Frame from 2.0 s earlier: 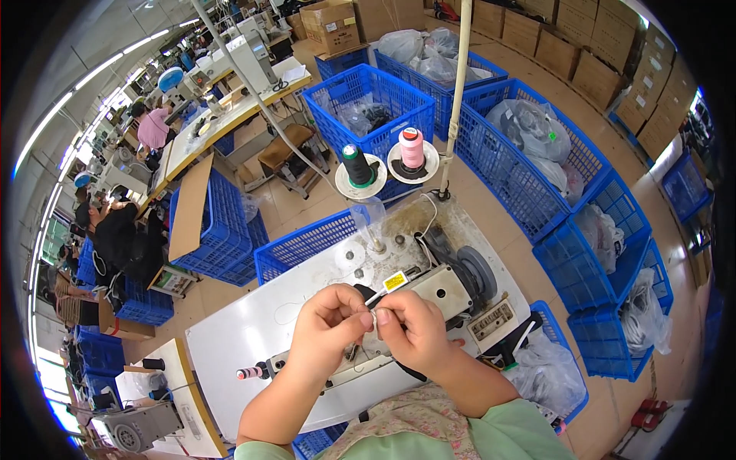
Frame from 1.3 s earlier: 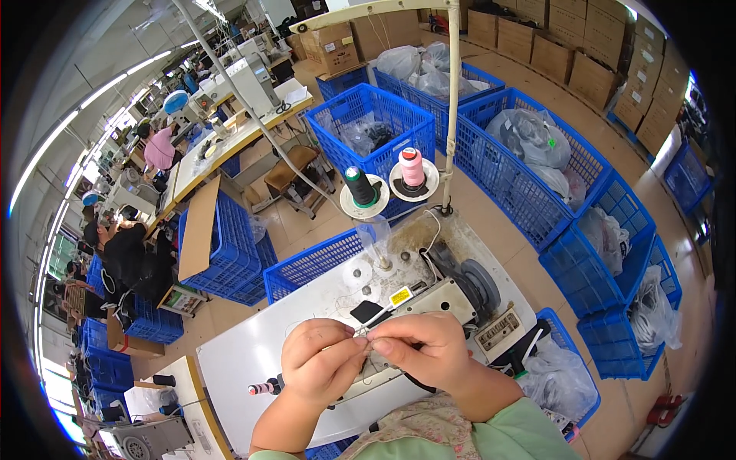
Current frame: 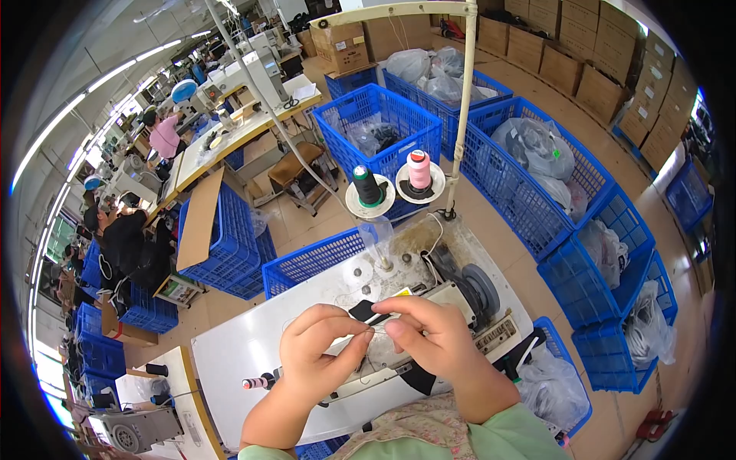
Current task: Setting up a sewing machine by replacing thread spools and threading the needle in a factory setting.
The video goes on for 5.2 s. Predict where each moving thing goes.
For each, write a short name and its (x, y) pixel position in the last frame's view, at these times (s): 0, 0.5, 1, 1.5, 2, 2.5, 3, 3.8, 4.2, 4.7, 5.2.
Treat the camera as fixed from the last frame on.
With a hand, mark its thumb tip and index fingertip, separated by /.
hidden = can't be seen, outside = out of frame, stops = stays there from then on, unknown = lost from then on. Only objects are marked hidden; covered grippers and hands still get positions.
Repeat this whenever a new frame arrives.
dark sewing thread: (376, 329) (380, 344) (371, 343) (366, 334) (359, 331) (358, 331) (361, 334) (352, 335) (355, 335) (361, 344) (372, 340)
left hand: (366, 334)/(361, 331) (375, 353)/(372, 349) (369, 366)/(366, 361) (355, 336)/(345, 327) (351, 331)/(347, 317) (348, 331)/(343, 312) (348, 329)/(337, 306) (343, 330)/(342, 322) (348, 336)/(342, 332) (355, 346)/(347, 338) (364, 350)/(360, 340)
right hand: (389, 329)/(382, 315) (383, 329)/(379, 336) (376, 329)/(376, 339) (371, 328)/(370, 334) (368, 345)/(369, 334) (366, 364)/(363, 328) (372, 345)/(364, 314) (360, 344)/(364, 336) (362, 342)/(358, 331) (371, 344)/(369, 337) (373, 331)/(373, 318)

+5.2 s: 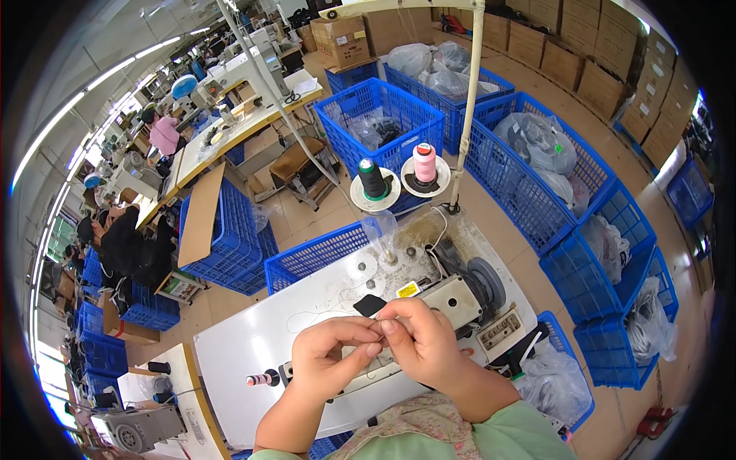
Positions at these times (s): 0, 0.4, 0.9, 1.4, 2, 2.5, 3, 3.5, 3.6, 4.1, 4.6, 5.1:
dark sewing thread: (382, 335) (377, 325) (343, 330) (342, 342) (344, 292) (344, 284) (338, 285) (338, 287) (336, 290) stops
left hand: (373, 346)/(369, 335) (367, 325)/(370, 322) (317, 311)/(321, 322) (294, 311)/(306, 315) (250, 256)/(269, 253) (244, 257)/(262, 254) (234, 264)/(253, 260) (235, 268)/(253, 262) (234, 271)/(250, 264) stops
right hand: (383, 326)/(383, 313) (382, 329)/(381, 315) (381, 350)/(368, 328) (368, 357)/(356, 354) (393, 307)/(382, 304) (399, 293)/(388, 287) (395, 295)/(384, 291) (394, 300)/(384, 294) (392, 302)/(382, 296) (392, 304)/(382, 299) stops

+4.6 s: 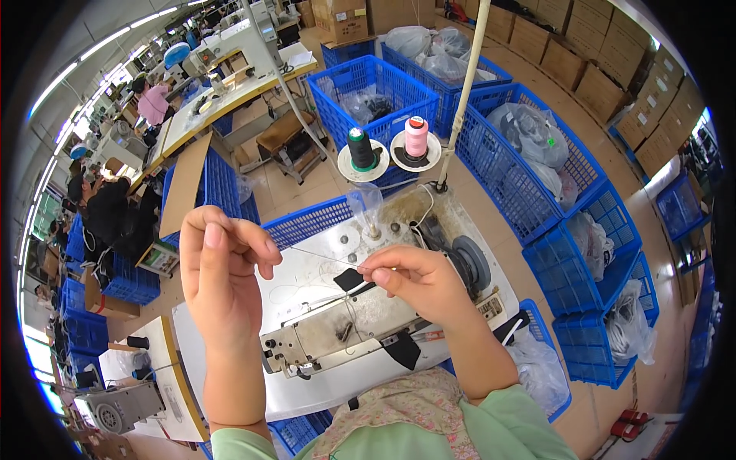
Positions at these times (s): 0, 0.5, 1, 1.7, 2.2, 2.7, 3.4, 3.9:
dark sewing thread: (322, 256) (321, 256) (322, 249) (324, 244) (327, 239) (332, 237) (315, 236) (331, 224)
left hand: (207, 225)/(225, 223) (208, 224)/(226, 222) (228, 216)/(241, 215) (245, 210)/(259, 211) (257, 218)/(270, 218) (264, 219)/(277, 219) (280, 217)/(291, 220) (307, 201)/(312, 207)
right hand: (377, 275)/(366, 269) (375, 275)/(365, 269) (378, 257)/(371, 218) (361, 259)/(345, 235) (358, 262)/(345, 236) (359, 262)/(345, 238) (369, 241)/(354, 200) (358, 235)/(340, 224)

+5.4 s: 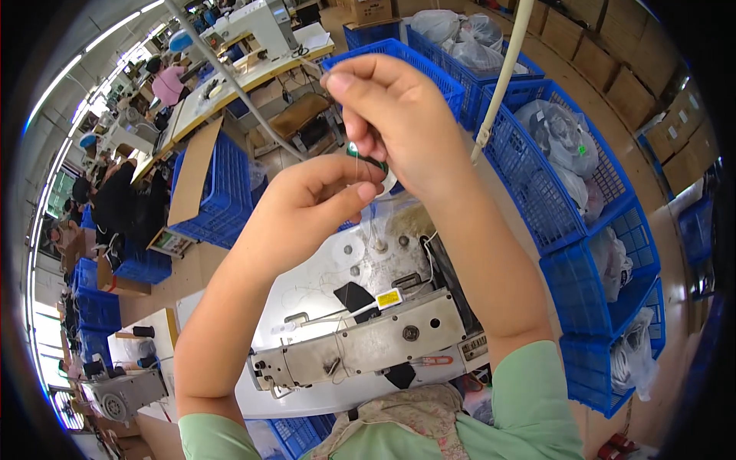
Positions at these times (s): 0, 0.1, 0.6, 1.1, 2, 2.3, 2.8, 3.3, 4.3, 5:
dark sewing thread: (355, 161) (348, 166) (317, 234) (262, 201) (228, 210) (230, 217) (280, 197) (203, 263) (248, 318) (315, 335)
left hand: (366, 187)/(375, 185) (363, 190)/(371, 193) (264, 187)/(289, 189) (136, 234)/(156, 224) (159, 307)/(171, 304) (152, 313)/(157, 308) (250, 322)/(249, 318) (201, 286)/(218, 222) (186, 260)/(213, 262) (258, 270)/(283, 284)
right hand: (338, 79)/(329, 87) (322, 81)/(314, 88) (329, 271)/(311, 259) (383, 165)/(379, 170) (377, 23)/(382, 33) (412, 36)/(423, 38) (312, 6)/outside (192, 247)/(211, 227) (447, 394)/(448, 387) (441, 377)/(443, 373)

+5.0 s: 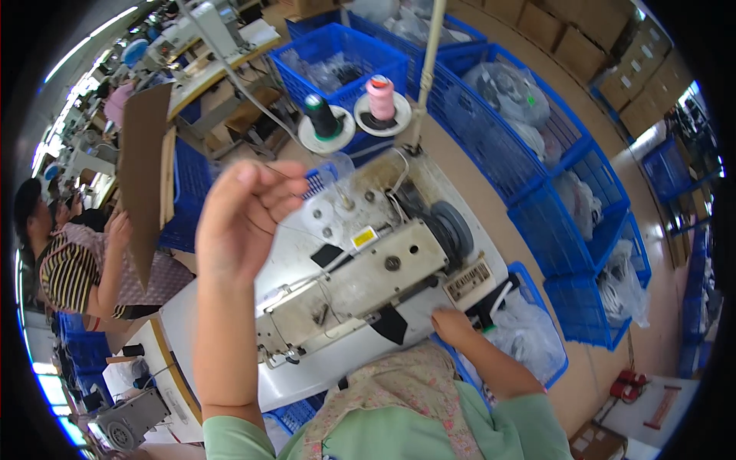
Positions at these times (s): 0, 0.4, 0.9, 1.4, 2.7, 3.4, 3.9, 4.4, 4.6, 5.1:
orange-handled thread snips: (415, 270) (418, 231) (344, 188) (386, 148) outside outside outside outside outside hidden
dark sewing thread: (297, 230) (318, 196) (324, 197) (312, 173) (260, 16) outside outside outside stops
left hand: (239, 170)/(263, 180) (287, 188)/(304, 202) (301, 196)/(312, 197) (282, 175)/(297, 182) (247, 17)/(259, 23) outside outside outside outside outside
right hand: (433, 321)/(434, 316) (435, 254)/(431, 223) (364, 213)/(364, 178) (354, 184)/(365, 146) outside outside outside stops

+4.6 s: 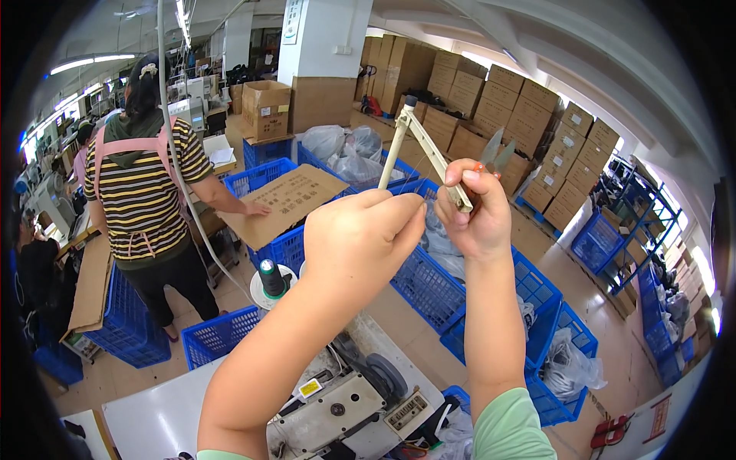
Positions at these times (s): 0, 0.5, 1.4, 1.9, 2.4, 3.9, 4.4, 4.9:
orange-handled thread snips: (492, 161) hidden hidden (496, 168) (492, 172) (496, 198) (540, 227) (410, 226)
dark sewing thread: (428, 200) (429, 205) (434, 212) (436, 209) (444, 206) (445, 195) (476, 202) (271, 130)
cream thread stand guide arm: (437, 158) hidden hidden (440, 167) (442, 162) (447, 157) (449, 151) (336, 111)
left hand: (416, 214)/(414, 205) (417, 217)/(414, 216) (417, 224)/(418, 215) (421, 224)/(422, 215) (427, 232)/(435, 217) (435, 195)/(430, 193) (453, 209)/(457, 200) (269, 136)/(266, 129)

